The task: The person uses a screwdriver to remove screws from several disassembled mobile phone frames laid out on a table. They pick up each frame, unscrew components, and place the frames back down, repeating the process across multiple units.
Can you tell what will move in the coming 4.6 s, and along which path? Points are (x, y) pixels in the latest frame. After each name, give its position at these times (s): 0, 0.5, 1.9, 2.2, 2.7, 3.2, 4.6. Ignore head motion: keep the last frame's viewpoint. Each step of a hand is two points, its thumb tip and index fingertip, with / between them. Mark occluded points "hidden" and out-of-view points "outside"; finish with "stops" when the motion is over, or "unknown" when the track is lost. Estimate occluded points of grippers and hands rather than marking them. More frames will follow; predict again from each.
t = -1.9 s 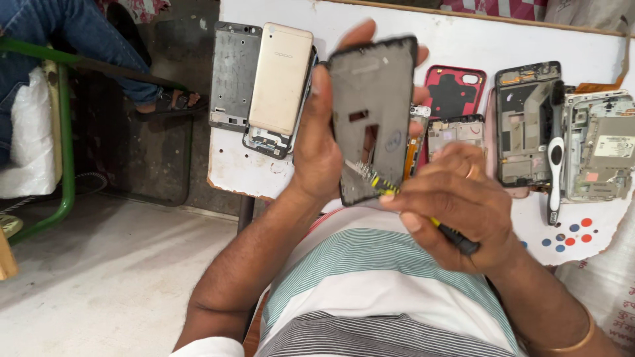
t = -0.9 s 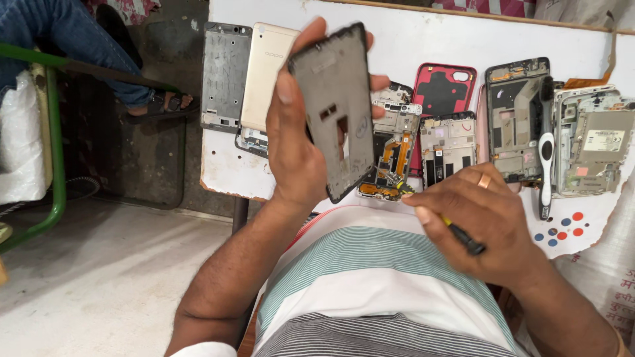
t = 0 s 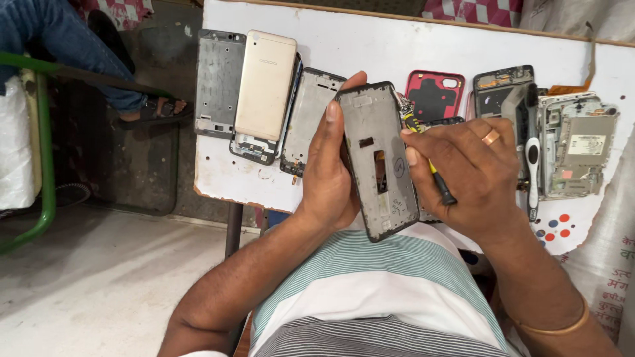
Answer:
grey phone frame with black rim and blue mark: (379, 161) (361, 160) (381, 186) (353, 142) (369, 137) (365, 134) (391, 173)
yellow and black screwdriver: (425, 151) (411, 169) (420, 180) (394, 235) (425, 228) (428, 219) (414, 169)
left hand: (327, 106)/(364, 78) (316, 106)/(367, 81) (349, 126)/(408, 109) (296, 91)/(350, 57) (324, 132)/(369, 80) (320, 131)/(363, 79) (367, 108)/(415, 88)
right hand: (414, 150)/(409, 137) (400, 182)/(389, 170) (407, 182)/(414, 172) (381, 239)/(379, 226) (413, 233)/(413, 225) (420, 228)/(419, 217) (402, 170)/(407, 164)

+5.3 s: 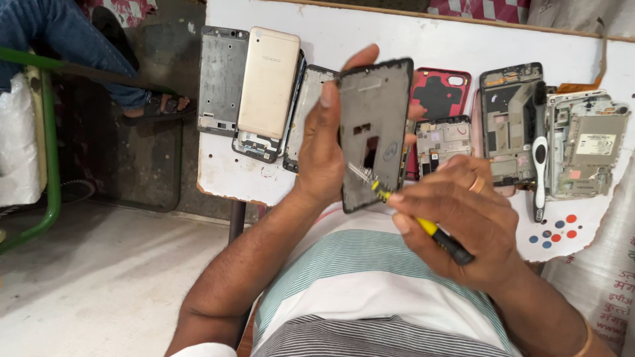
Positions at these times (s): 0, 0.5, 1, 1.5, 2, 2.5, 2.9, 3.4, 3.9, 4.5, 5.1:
grey phone frame with black rim and blue mark: (374, 135) (378, 129) (331, 103) (365, 22) (288, 38) (357, 129) (374, 139) stops
yellow and black screwdriver: (410, 212) (426, 219) (517, 196) (508, 199) (557, 196) (466, 198) (436, 205) stops
left hand: (325, 92)/(374, 51) (322, 127)/(378, 76) (268, 72)/(309, 23) (395, 13)/outside (242, 29)/outside (305, 86)/(383, 85) (325, 98)/(404, 105) (329, 100)/(403, 101) stops
right hand: (397, 215)/(401, 203) (418, 223)/(415, 214) (518, 196)/(512, 187) (512, 199)/(505, 192) (573, 217)/(551, 192) (424, 204)/(446, 207) (397, 218)/(418, 219) stops

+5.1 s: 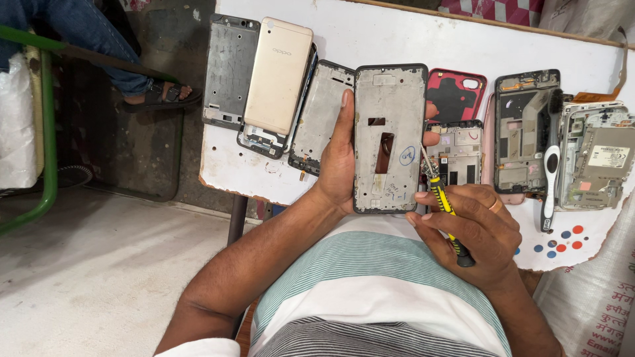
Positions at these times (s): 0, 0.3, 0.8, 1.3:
yellow and black screwdriver: (444, 205) (445, 206) (448, 206) (432, 215)
left hand: (344, 95)/(421, 98) (344, 96)/(424, 98) (339, 115)/(410, 91) (344, 115)/(412, 87)

